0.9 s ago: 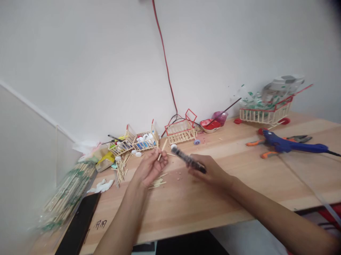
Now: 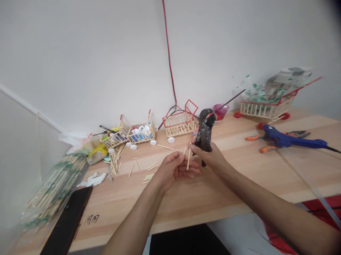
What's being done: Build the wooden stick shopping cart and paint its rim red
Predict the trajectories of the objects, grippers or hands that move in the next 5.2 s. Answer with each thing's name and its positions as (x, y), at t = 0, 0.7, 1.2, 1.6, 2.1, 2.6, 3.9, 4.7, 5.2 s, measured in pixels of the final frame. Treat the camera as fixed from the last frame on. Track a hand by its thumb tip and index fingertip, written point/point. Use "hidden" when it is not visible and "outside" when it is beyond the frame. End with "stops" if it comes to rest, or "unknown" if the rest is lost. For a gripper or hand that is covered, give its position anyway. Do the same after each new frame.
short wooden sticks: (189, 157) (189, 155) (186, 151) (190, 151) (191, 150) (192, 151) (191, 151) (190, 152) (187, 152)
left hand: (187, 154)/(187, 160) (192, 159)/(191, 163) (191, 157)/(187, 160) (193, 161)/(193, 161) (193, 163)/(192, 164) (193, 160)/(193, 165) (194, 161)/(194, 166) (194, 156)/(196, 160) (191, 158)/(190, 162)

